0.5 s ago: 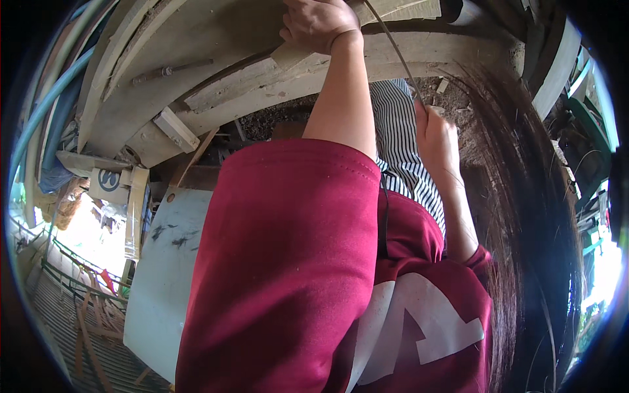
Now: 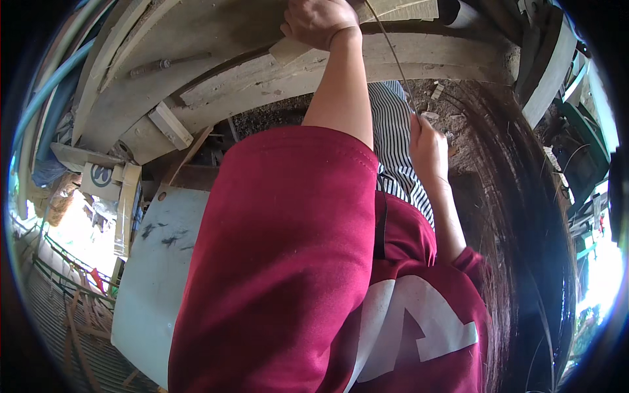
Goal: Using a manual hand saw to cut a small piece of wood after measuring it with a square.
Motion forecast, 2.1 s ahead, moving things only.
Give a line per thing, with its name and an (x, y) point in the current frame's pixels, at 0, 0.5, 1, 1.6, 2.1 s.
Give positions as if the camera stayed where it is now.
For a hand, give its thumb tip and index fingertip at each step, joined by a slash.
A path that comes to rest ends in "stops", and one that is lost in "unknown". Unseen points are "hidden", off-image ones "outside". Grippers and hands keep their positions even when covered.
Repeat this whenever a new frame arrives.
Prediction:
thin-bladed hand saw: (396, 57) (394, 59) (391, 58) (400, 50) (401, 84)
left hand: outside (313, 1)/outside (305, 4)/outside (312, 3)/outside (306, 2)/outside
right hand: (416, 112)/(417, 121) (416, 115)/(417, 124) (412, 106)/(415, 122) (417, 96)/(417, 108) (418, 128)/(419, 139)

